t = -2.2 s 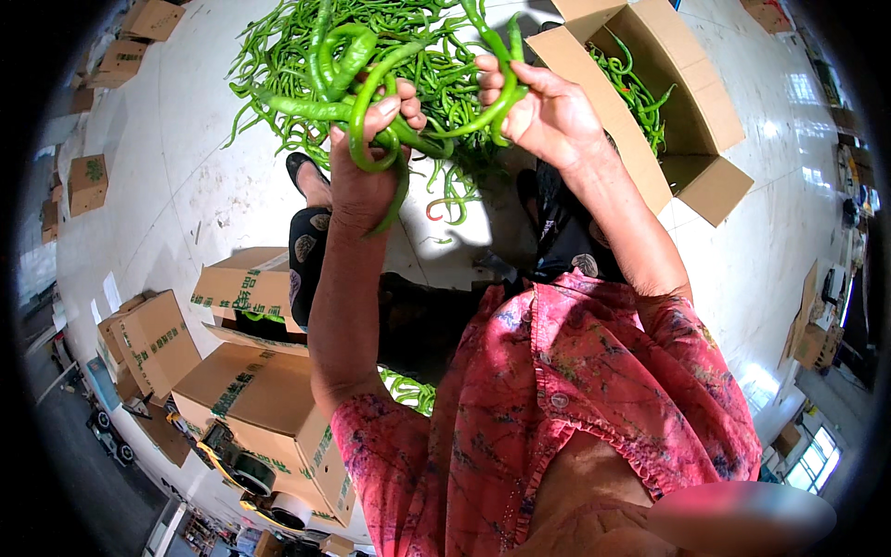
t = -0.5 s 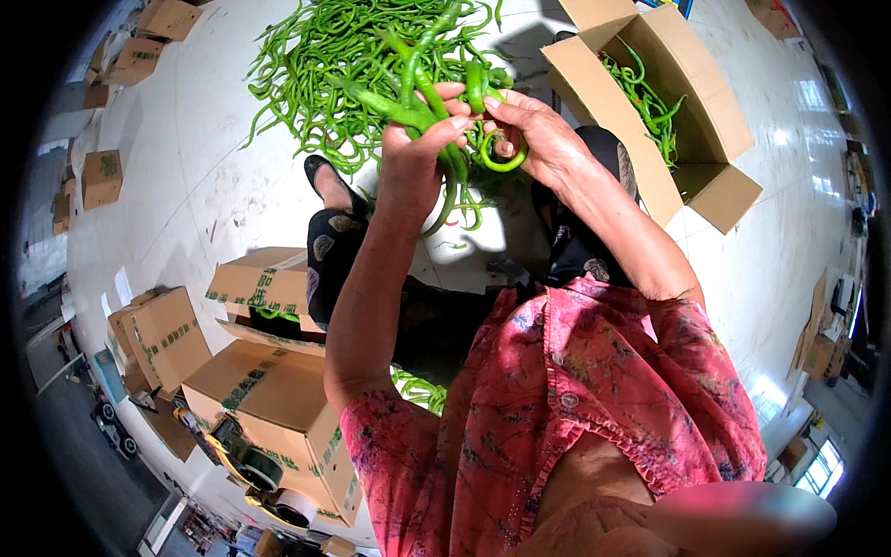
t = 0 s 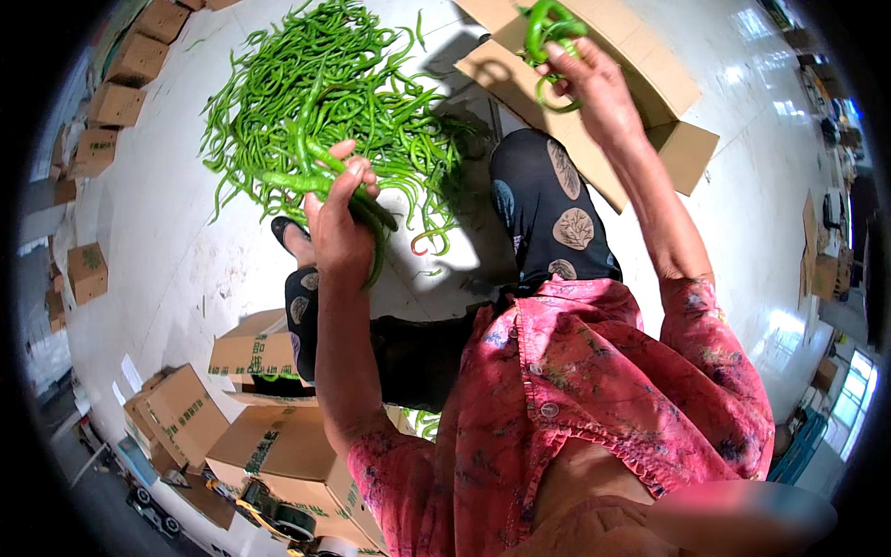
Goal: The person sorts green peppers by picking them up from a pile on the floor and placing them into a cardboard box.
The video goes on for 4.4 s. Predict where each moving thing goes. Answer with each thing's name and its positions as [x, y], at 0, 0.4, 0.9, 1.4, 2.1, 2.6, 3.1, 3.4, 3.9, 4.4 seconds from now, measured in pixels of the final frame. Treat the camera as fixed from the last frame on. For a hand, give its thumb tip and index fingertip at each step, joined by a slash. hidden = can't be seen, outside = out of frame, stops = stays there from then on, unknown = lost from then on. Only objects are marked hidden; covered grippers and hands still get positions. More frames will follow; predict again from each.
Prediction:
bunch of green peppers: [317, 178] [327, 170] [341, 171] [353, 163] [359, 161] [361, 160] [365, 159] [372, 160] stops
curled green peppers: [548, 45] [569, 49] hidden hidden hidden hidden hidden hidden hidden hidden
slender green pepper: hidden hidden hidden hidden hidden hidden hidden [602, 131] [638, 96] [616, 100]
left hand: [354, 168]/[351, 147] [363, 160]/[355, 143] [379, 161]/[374, 143] [391, 161]/[385, 143] [394, 159]/[388, 144] [399, 160]/[392, 145] [398, 160]/[395, 144] stops
right hand: [550, 50]/[540, 46] [584, 53]/[588, 47] [623, 103]/[630, 99] [573, 82]/[582, 85] [559, 101]/[548, 76] [563, 98]/[544, 76] [584, 89]/[557, 70] [606, 151]/[592, 138] [653, 71]/[640, 68] [616, 86]/[617, 76]

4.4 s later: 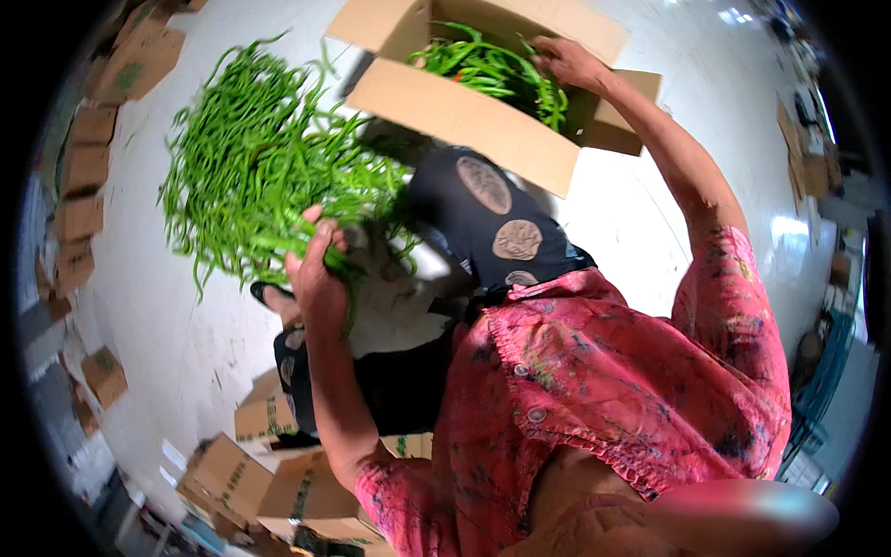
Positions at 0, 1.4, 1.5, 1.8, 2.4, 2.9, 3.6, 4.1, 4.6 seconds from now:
bunch of green peppers: [295, 240] [284, 248] [286, 247] [275, 251] [247, 269] [249, 283] [305, 238] [343, 225] [372, 217]
pair of long green peppers: hidden [324, 166] [325, 166] [330, 230] [365, 156] [459, 44] hidden hidden hidden
left hand: [325, 226]/[320, 208] [321, 233]/[308, 208] [321, 233]/[306, 208] [301, 235]/[289, 205] [255, 253]/[260, 217] [238, 261]/[240, 235] [329, 238]/[333, 209] [347, 235]/[360, 209] [399, 256]/[389, 250]
right hand: [532, 56]/[531, 43] [307, 159]/[306, 170] [308, 161]/[308, 171] [310, 229]/[315, 236] [339, 131]/[321, 141] [435, 8]/[419, 2] [354, 215]/[340, 194] [315, 165]/[317, 176] [331, 169]/[336, 176]

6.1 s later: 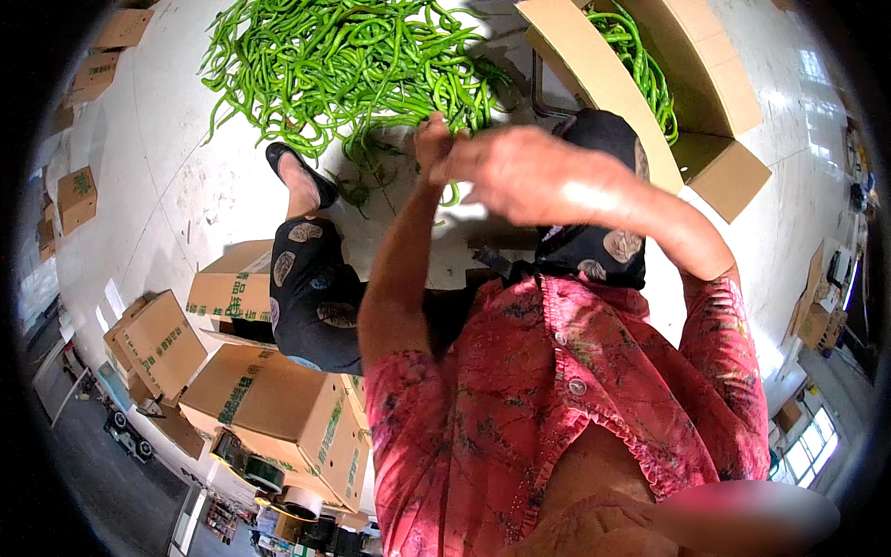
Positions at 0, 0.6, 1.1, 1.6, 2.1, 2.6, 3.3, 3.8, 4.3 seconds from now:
bunch of long green peppers: hidden hidden hidden hidden [414, 77] [347, 64] [355, 118] [402, 139] [415, 143]
left hand: [465, 133]/[442, 118] [476, 106]/[428, 89] [457, 85]/[401, 87] [446, 74]/[409, 80] [426, 73]/[414, 71] [362, 41]/[361, 36] [383, 153]/[407, 131] [434, 177]/[466, 116] [443, 175]/[469, 119]
right hand: [481, 193]/[456, 173] [498, 211]/[459, 180] [497, 214]/[460, 182] [496, 215]/[468, 180] [499, 215]/[468, 180] [485, 181]/[461, 155] [425, 36]/[390, 41] [432, 8]/[408, 11] outside

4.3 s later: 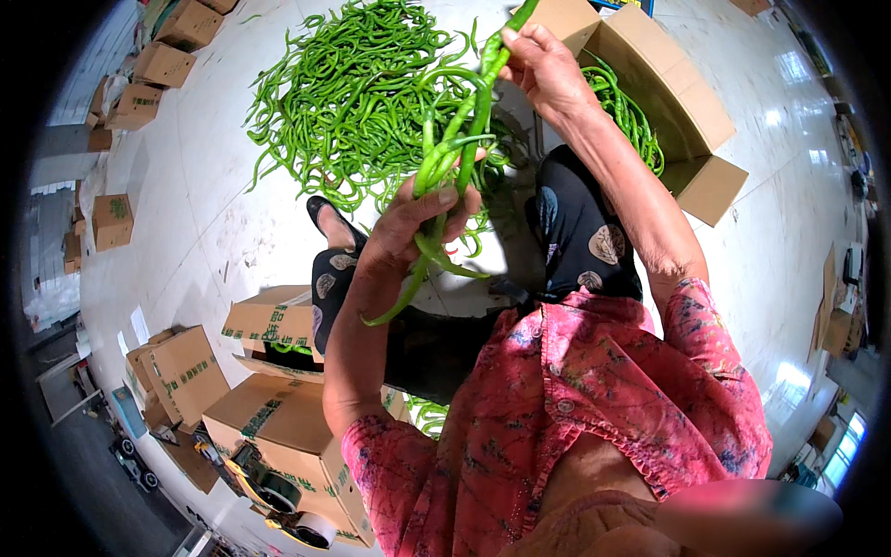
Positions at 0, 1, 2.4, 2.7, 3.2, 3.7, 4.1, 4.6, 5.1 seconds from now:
bunch of long green peppers: [439, 174] [428, 167] [430, 178] [428, 187] [415, 177] [399, 176] [397, 174] [373, 171] [380, 174]
long green pepper: [507, 39] [675, 71] hidden hidden hidden hidden hidden hidden hidden
long hooked green pepper: hidden hidden [500, 121] [507, 141] [560, 131] [542, 148] [477, 159] [555, 156] [644, 105]
left hand: [457, 192]/[476, 159] [449, 195]/[456, 154] [453, 175]/[469, 151] [442, 190]/[449, 167] [426, 169]/[445, 149] [419, 171]/[436, 163] [398, 171]/[433, 164] [377, 159]/[403, 139] [386, 162]/[410, 143]
right hand: [505, 35]/[506, 40] [677, 88]/[676, 84] [492, 119]/[485, 116] [503, 123]/[497, 130] [569, 105]/[553, 106] [509, 136]/[495, 122] [447, 159]/[435, 158] [526, 129]/[508, 132] [618, 72]/[613, 63]

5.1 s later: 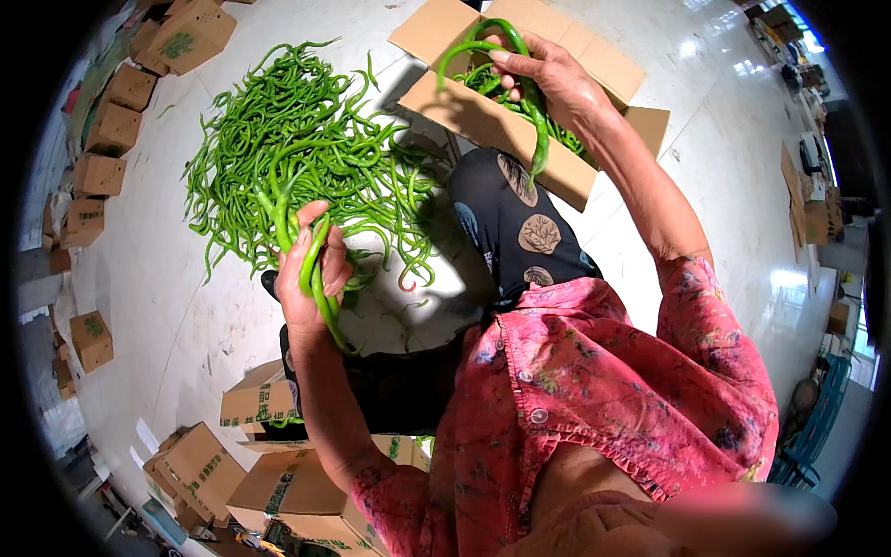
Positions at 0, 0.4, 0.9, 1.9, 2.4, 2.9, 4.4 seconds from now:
bunch of long green peppers: [301, 244] [318, 236] [330, 230] [330, 222] [315, 231] [309, 233] [380, 212]
long hooked green pepper: [529, 86] [556, 43] [605, 89] hidden hidden hidden hidden
few curved green peppers: hidden hidden hidden hidden hidden [367, 251] [385, 158]
left hand: [302, 231]/[319, 205] [318, 228]/[337, 205] [327, 226]/[347, 204] [319, 217]/[350, 198] [300, 214]/[324, 196] [296, 217]/[311, 200] [383, 221]/[381, 205]
right hand: [491, 64]/[487, 56] [553, 63]/[544, 48] [589, 121]/[586, 116] [578, 118]/[585, 109] [403, 249]/[402, 242] [364, 248]/[359, 249] [379, 142]/[365, 151]

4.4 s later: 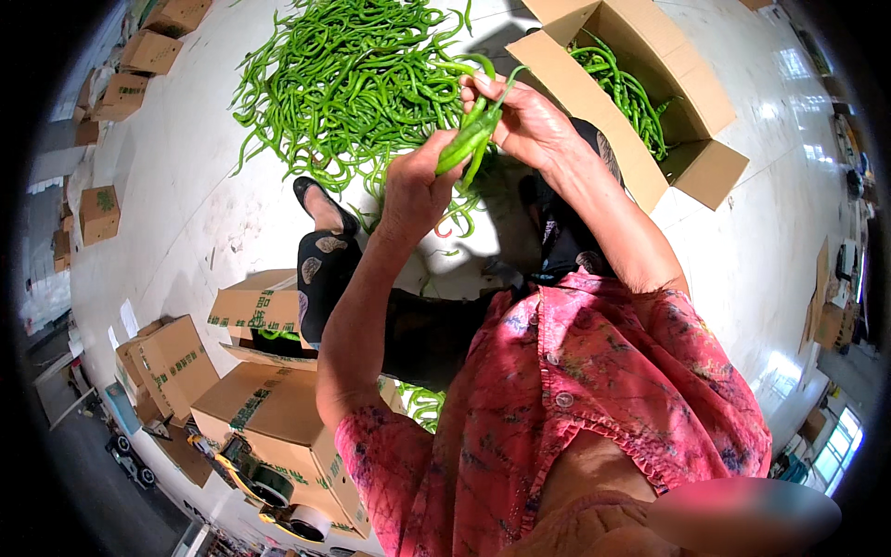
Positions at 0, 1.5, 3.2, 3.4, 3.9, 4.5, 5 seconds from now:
bunch of long green peppers: [462, 145] [408, 145] hidden hidden hidden hidden hidden
few curved green peppers: [484, 95] [660, 141] hidden hidden hidden hidden hidden
left hand: [463, 155]/[464, 139] [427, 144]/[432, 133] [427, 167]/[430, 169] [453, 176]/[450, 174] [471, 141]/[473, 137] [476, 102]/[474, 101] [468, 142]/[451, 137]
right hand: [484, 77]/[465, 80] [664, 133]/[649, 110] [661, 124]/[667, 107] [604, 106]/[597, 78] [501, 191]/[480, 173] [514, 210]/[484, 189] [515, 211]/[483, 189]

